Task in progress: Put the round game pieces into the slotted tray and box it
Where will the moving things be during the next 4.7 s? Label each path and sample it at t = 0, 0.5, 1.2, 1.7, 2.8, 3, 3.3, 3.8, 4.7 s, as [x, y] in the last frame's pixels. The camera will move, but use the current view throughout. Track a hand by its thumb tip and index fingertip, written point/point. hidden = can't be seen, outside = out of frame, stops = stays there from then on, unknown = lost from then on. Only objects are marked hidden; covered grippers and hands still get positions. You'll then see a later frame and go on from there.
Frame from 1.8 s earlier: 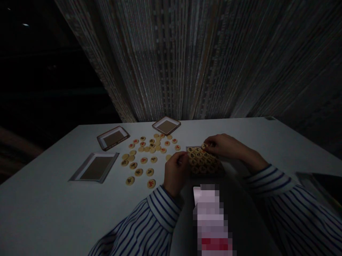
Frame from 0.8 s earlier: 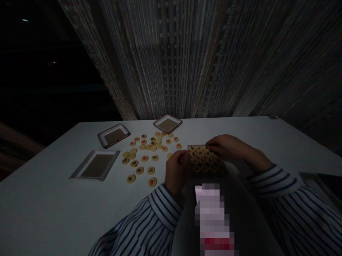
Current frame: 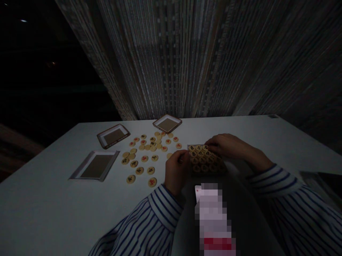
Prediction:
left hand: [187, 154]/[190, 153] [188, 154]/[190, 153] [188, 154]/[190, 153] [187, 153]/[189, 153] [192, 172]/[193, 163] [193, 173]/[192, 163] [193, 173]/[193, 164] [192, 173]/[194, 165] [119, 165]/[121, 161]
right hand: [208, 147]/[205, 148] [208, 147]/[204, 148] [208, 147]/[204, 149] [211, 140]/[207, 137] [223, 160]/[213, 155] [223, 160]/[213, 154] [224, 159]/[214, 154] [224, 160]/[216, 154] [176, 154]/[173, 152]

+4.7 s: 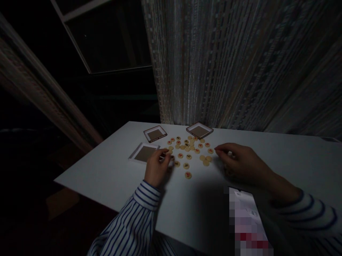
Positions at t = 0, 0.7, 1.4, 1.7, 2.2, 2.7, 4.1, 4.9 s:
round wooden game piece: hidden hidden hidden [165, 152] [170, 151] [183, 151] [243, 151] [249, 161]
left hand: [170, 154]/[170, 151] [165, 158]/[166, 152] [166, 156]/[167, 152] [167, 154]/[166, 149] [171, 155]/[167, 149] [184, 156]/[182, 149] [243, 156]/[245, 147] [250, 164]/[250, 157]
right hand: [219, 153]/[213, 152] [179, 155]/[177, 158] [178, 154]/[177, 155] [183, 153]/[181, 152] [204, 153]/[200, 151] [226, 158]/[220, 156] [258, 159]/[252, 158] [256, 162]/[251, 159]

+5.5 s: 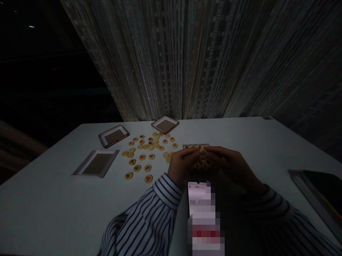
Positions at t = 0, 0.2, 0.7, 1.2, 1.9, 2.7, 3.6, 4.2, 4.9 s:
round wooden game piece: [203, 151] [203, 154] [203, 154] [209, 142] [207, 145] [208, 145] [206, 145] stops
left hand: [202, 153]/[201, 149] [202, 153]/[201, 150] [199, 152]/[200, 151] [184, 151]/[187, 147] [183, 153]/[187, 148] [198, 188]/[192, 149] [189, 162]/[186, 149] stops
right hand: [208, 155]/[202, 150] [206, 159]/[202, 150] [206, 160]/[202, 151] [210, 146]/[209, 142] [207, 147]/[205, 145] [209, 145]/[208, 143] [208, 146]/[205, 146] stops

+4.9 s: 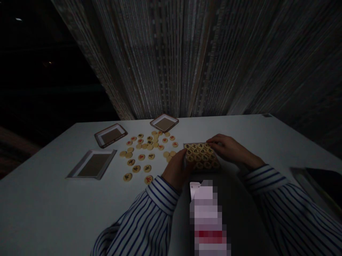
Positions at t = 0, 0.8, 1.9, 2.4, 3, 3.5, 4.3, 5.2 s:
right hand: [209, 144]/[205, 144] [214, 143]/[209, 143] [220, 159]/[209, 156] [215, 152]/[210, 150] [215, 152]/[210, 150] [215, 153]/[209, 150] [215, 153]/[210, 150] [217, 158]/[212, 158]

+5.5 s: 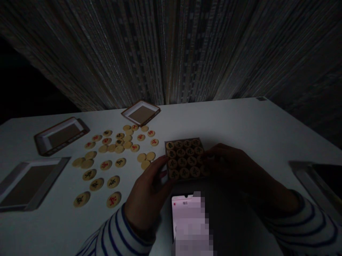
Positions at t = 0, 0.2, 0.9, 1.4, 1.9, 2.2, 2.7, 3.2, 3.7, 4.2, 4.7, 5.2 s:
square box lid with printed top: [141, 113] [141, 113] [141, 113] [141, 113] [141, 113] [141, 113] [141, 113] [141, 113] [141, 113] [142, 114] [141, 113] [135, 101]
left hand: [173, 179]/[171, 157] [173, 179]/[171, 157] [173, 179]/[171, 157] [172, 181]/[170, 157] [174, 179]/[172, 156] [174, 180]/[171, 157] [155, 167]/[150, 146] [94, 116]/[99, 112] [104, 111]/[109, 118] [121, 112]/[123, 118] [119, 110]/[124, 115] [103, 97]/[110, 98]
right hand: [207, 160]/[200, 158] [208, 163]/[203, 159] [210, 170]/[204, 168] [209, 173]/[197, 153] [209, 172]/[196, 151] [209, 174]/[195, 153] [218, 138]/[210, 135] [175, 102]/[176, 112] [159, 106]/[161, 113] [156, 108]/[160, 114] [156, 107]/[158, 115] [156, 94]/[155, 102]

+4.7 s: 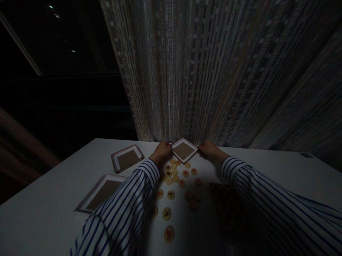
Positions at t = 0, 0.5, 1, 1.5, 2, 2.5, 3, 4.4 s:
square box lid with printed top: [184, 150] [187, 143] [205, 146] [236, 182] [240, 192] [242, 190] [240, 189] [238, 203]
left hand: [171, 146]/[172, 150] [170, 139]/[172, 139] [183, 144]/[181, 141] [209, 179]/[203, 171] [209, 189]/[202, 179] [208, 193]/[200, 180] [203, 192]/[198, 179] [212, 197]/[201, 186]
right hand: [198, 148]/[198, 154] [206, 141]/[205, 147] [238, 146]/[233, 152] [292, 195]/[269, 186] [294, 209]/[270, 197] [300, 213]/[273, 197] [297, 225]/[277, 203] [292, 231]/[276, 207]

